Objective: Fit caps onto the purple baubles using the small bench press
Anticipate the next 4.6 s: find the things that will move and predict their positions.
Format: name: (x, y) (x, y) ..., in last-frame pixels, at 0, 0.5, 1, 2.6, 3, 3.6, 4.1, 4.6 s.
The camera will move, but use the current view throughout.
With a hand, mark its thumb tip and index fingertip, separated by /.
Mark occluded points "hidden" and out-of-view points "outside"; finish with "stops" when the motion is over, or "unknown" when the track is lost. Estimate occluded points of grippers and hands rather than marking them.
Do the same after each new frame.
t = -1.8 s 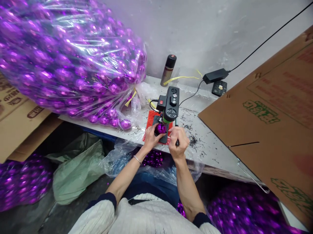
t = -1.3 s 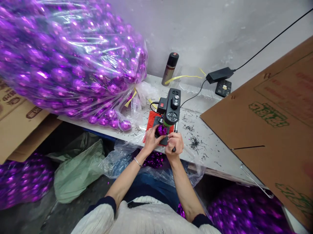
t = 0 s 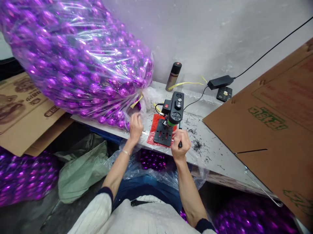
purple bauble: hidden hidden hidden (161, 131) (167, 132) (166, 131) (166, 132) (167, 144)
left hand: (139, 120)/(141, 117) (137, 121)/(136, 120) (139, 122)/(140, 117) (164, 134)/(158, 127) (168, 136)/(164, 127) (168, 136)/(165, 126) (168, 136)/(164, 126) (169, 151)/(166, 138)
right hand: (178, 134)/(172, 139) (177, 135)/(171, 139) (177, 136)/(171, 139) (179, 132)/(174, 137) (179, 133)/(173, 136) (175, 139)/(170, 140) (175, 140)/(170, 142) (182, 130)/(175, 136)

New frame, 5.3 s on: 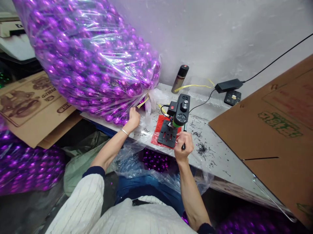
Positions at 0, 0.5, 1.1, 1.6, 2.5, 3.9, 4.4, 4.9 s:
purple bauble: hidden (144, 114) (163, 131) (168, 132) (170, 133) hidden hidden hidden
black-handled press lever: (183, 146) (183, 146) (192, 139) (190, 142) (182, 148) stops
left hand: (145, 110)/(143, 113) (148, 118)/(144, 111) (164, 130)/(161, 127) (171, 136)/(167, 128) (173, 137)/(170, 128) (159, 147)/(160, 143) (152, 109)/(150, 104) (146, 102)/(145, 101)
right hand: (181, 137)/(176, 141) (182, 137)/(176, 141) (189, 127)/(182, 133) (187, 131)/(181, 136) (179, 141)/(175, 142) (182, 136)/(177, 140) stops

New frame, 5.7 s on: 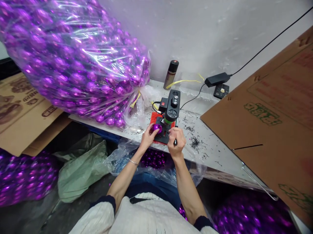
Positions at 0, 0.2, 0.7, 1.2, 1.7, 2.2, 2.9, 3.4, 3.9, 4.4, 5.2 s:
purple bauble: hidden hidden hidden hidden hidden hidden hidden hidden (137, 110) (155, 132) (153, 128)
black-handled press lever: (175, 142) (175, 141) (176, 142) (176, 142) (174, 144) (173, 144) (176, 141) (175, 142) (175, 142) (178, 140) (181, 137)
left hand: (159, 130)/(155, 124) (162, 132)/(158, 125) (163, 133)/(161, 124) (166, 134)/(162, 126) (166, 133)/(162, 126) (166, 133)/(163, 125) (163, 163)/(159, 145) unknown
right hand: (173, 133)/(167, 136) (172, 133)/(167, 135) (173, 133)/(168, 136) (173, 134)/(168, 137) (172, 137)/(167, 138) (171, 136)/(167, 140) (174, 132)/(169, 136) (173, 134)/(168, 137) (173, 134)/(167, 137) (175, 131)/(170, 135) (177, 127)/(172, 132)

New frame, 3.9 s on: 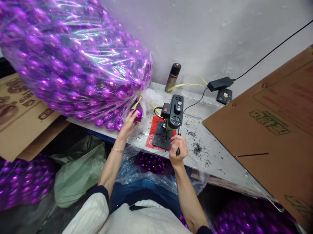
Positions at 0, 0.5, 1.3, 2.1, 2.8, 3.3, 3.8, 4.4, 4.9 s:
purple bauble: (138, 114) (156, 138) (155, 133) (163, 135) (165, 135) (165, 134) (165, 134) (165, 134) (159, 163)
black-handled press lever: (178, 150) (181, 150) (185, 146) (186, 146) (185, 147) (178, 152) (177, 152) (179, 150) (182, 147)
left hand: (139, 111)/(139, 111) (153, 133)/(155, 134) (158, 131)/(155, 129) (167, 140)/(163, 130) (168, 139)/(164, 129) (167, 139)/(163, 129) (167, 139)/(163, 129) (167, 138)/(163, 128) (160, 170)/(161, 157)
right hand: (176, 142)/(170, 145) (178, 139)/(173, 143) (181, 135)/(175, 140) (182, 135)/(175, 139) (181, 136)/(174, 140) (175, 143)/(170, 145) (175, 144)/(170, 146) (178, 140)/(171, 143) (179, 137)/(173, 140)

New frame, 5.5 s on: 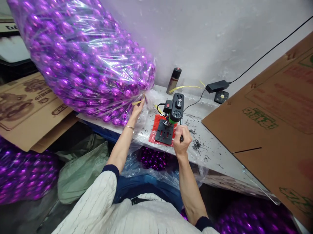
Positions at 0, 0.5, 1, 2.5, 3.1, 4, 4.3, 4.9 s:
purple bauble: hidden hidden hidden (163, 130) (167, 130) (167, 131) (166, 131) (163, 140)
black-handled press lever: (181, 137) (180, 138) (180, 139) (182, 138) (182, 139) (178, 143) (178, 143) (185, 136)
left hand: (144, 100)/(142, 98) (153, 100)/(147, 92) (140, 108)/(137, 107) (166, 133)/(160, 125) (170, 135)/(166, 126) (169, 135)/(166, 126) (169, 135)/(166, 126) (167, 148)/(162, 134)
right hand: (179, 129)/(174, 132) (178, 130)/(172, 132) (178, 131)/(173, 134) (179, 130)/(174, 132) (179, 130)/(174, 132) (176, 136)/(172, 138) (176, 137)/(172, 139) (182, 126)/(176, 131)

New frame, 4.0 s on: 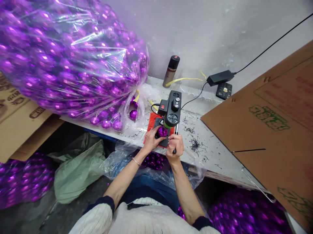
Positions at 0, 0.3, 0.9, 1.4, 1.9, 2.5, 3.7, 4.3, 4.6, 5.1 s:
purple bauble: (162, 132) (162, 132) (158, 143) hidden hidden hidden hidden hidden hidden hidden
purple bauble: (133, 114) (133, 114) (133, 114) (132, 111) (131, 107) (152, 132) (163, 132) (163, 131) (163, 132) (157, 149)
black-handled press lever: (175, 150) (174, 150) (182, 145) (178, 148) (177, 148) (184, 143) (175, 150) (178, 149) (182, 146) (181, 146)
left hand: (165, 136)/(162, 126) (165, 136)/(162, 126) (163, 151)/(157, 136) (135, 116)/(138, 111) (136, 107)/(130, 101) (153, 129)/(149, 126) (166, 136)/(162, 126) (166, 136)/(162, 126) (166, 137)/(162, 126) (161, 158)/(157, 143)
right hand: (172, 142)/(167, 144) (172, 142)/(167, 145) (179, 134)/(171, 138) (175, 138)/(169, 141) (175, 137)/(169, 141) (179, 130)/(174, 138) (173, 141)/(167, 143) (176, 139)/(170, 143) (179, 134)/(172, 139) (179, 135)/(173, 142)

